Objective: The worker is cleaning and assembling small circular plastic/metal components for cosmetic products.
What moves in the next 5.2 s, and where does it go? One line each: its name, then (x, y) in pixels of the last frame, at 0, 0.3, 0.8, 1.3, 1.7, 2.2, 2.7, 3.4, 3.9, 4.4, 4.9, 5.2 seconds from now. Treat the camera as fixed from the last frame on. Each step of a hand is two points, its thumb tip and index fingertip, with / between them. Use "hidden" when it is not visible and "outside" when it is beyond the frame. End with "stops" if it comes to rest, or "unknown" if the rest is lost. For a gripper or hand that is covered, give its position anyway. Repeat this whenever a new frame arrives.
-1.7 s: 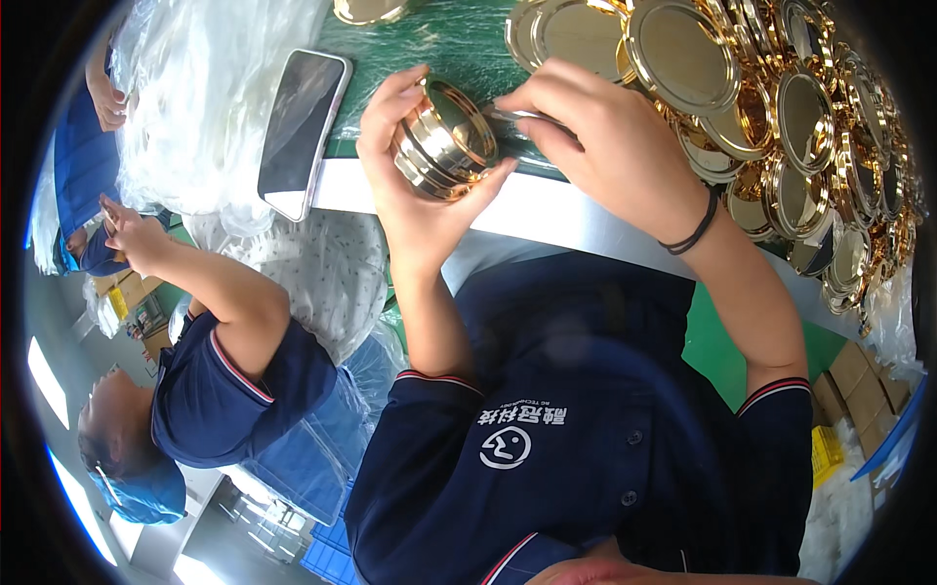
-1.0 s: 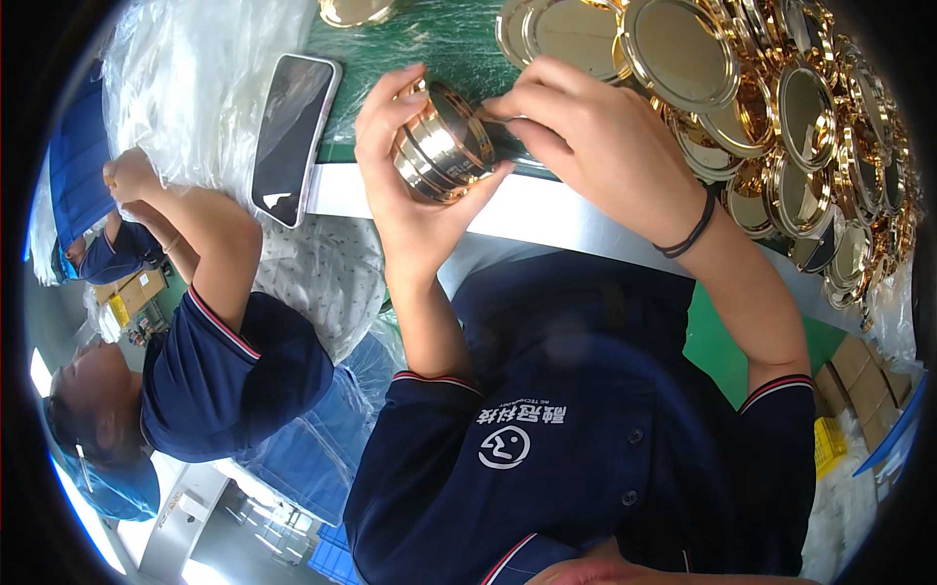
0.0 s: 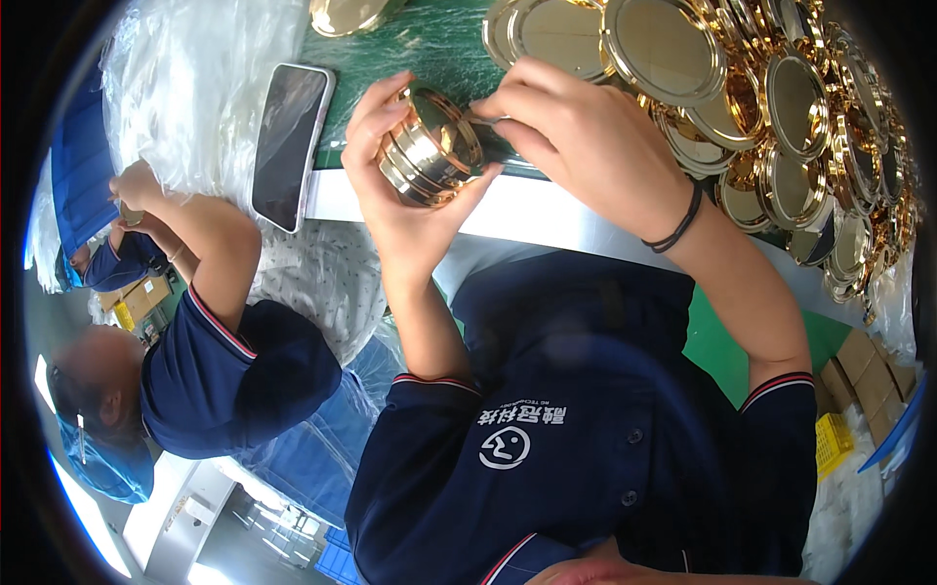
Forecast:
stack of gold round lids: (427, 149) (431, 147) (428, 149) (426, 151) (424, 153) (415, 164) (408, 159) (416, 156) (412, 159) (421, 148) stops
flat metal scraper tool: (493, 121) (496, 120) (496, 120) (496, 118) (503, 94) (516, 120) (522, 120) (555, 120) (787, 4) hidden (513, 88) (509, 109)
single gold round lid: (447, 130) (448, 128) (446, 131) (443, 133) (442, 134) (432, 147) (425, 142) (426, 144) outside outside outside outside
right hand: (510, 130)/(506, 119) (511, 132)/(507, 119) (511, 132)/(509, 119) (507, 133)/(504, 118) (506, 111)/(500, 85) (487, 138)/(476, 87) (491, 138)/(478, 83) (501, 146)/(485, 71) unknown

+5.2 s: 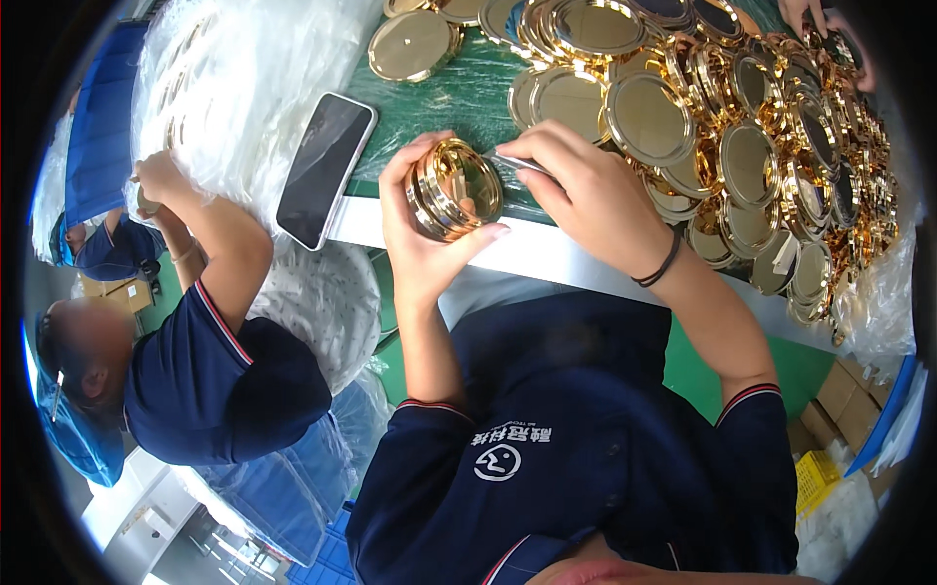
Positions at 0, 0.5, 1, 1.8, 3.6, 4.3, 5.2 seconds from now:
flat metal scraper tool: (523, 164) (518, 168) (508, 168) (506, 169) (512, 169) (505, 171) (503, 169)

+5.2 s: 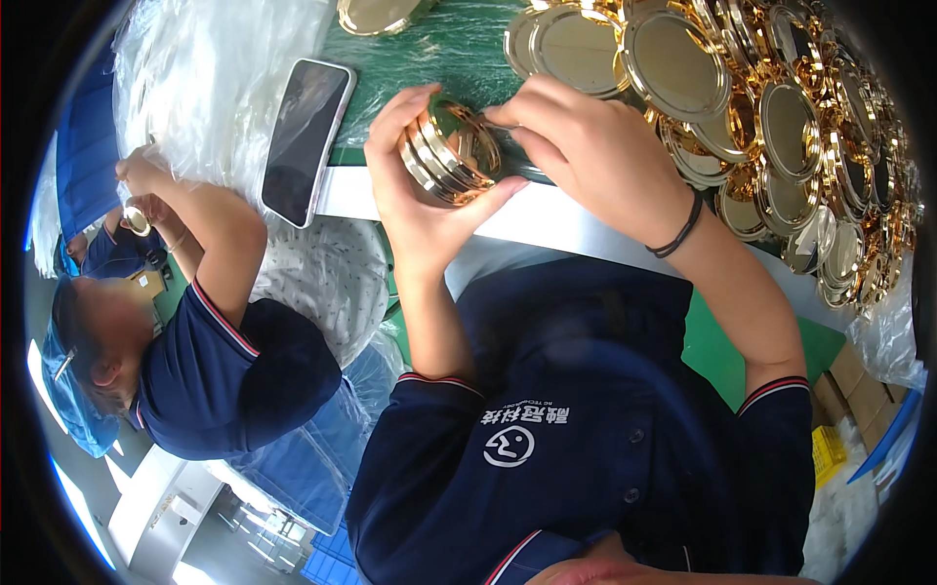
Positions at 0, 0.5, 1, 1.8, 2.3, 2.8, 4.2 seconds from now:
flat metal scraper tool: (505, 124) (512, 124) (525, 128) (526, 129) (523, 133) stops
left hand: (528, 184)/(419, 102) (529, 186)/(419, 102) (539, 189)/(430, 105) stops

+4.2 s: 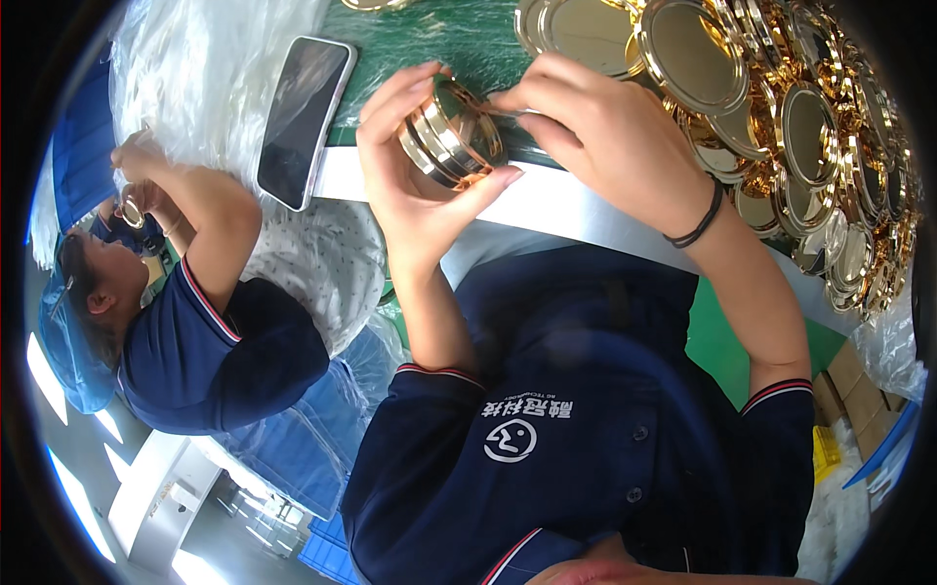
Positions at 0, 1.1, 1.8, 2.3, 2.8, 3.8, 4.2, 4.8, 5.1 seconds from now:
stack of gold round lids: hidden (441, 128) (433, 127) stops
right hand: (530, 124)/(518, 110) (529, 115)/(513, 100) (530, 114)/(513, 103) (520, 114)/(503, 102) (523, 113)/(505, 104) (520, 112)/(502, 103) (519, 106)/(503, 97) (525, 109)/(509, 96) (521, 108)/(508, 84)

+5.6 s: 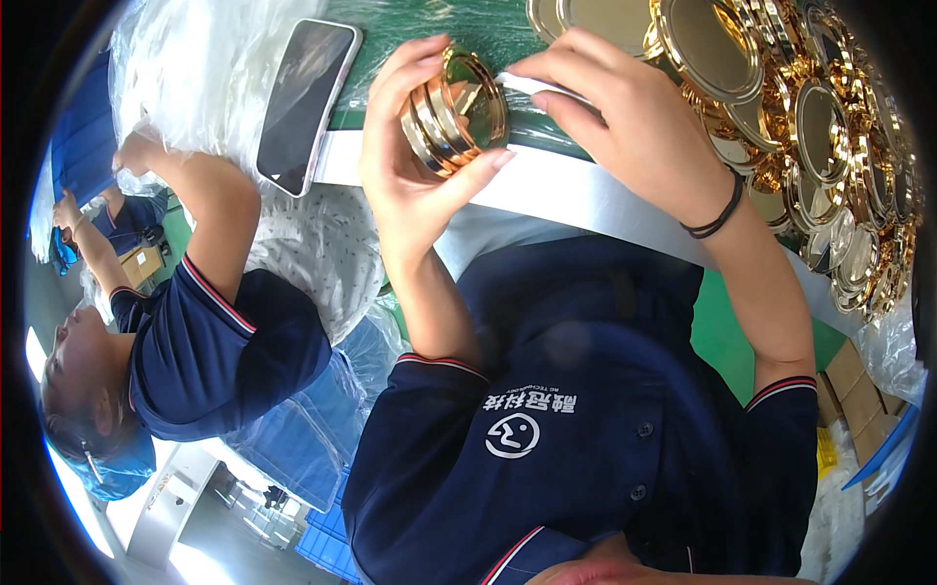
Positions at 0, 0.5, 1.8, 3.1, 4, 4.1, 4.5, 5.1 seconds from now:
stack of gold round lids: (452, 116) (455, 116) (451, 105) (420, 107) (432, 111) (432, 111) (440, 111) (443, 110)
flat metal scraper tool: (545, 89) (546, 92) (553, 90) hidden (507, 86) (507, 86) (501, 92) (498, 92)

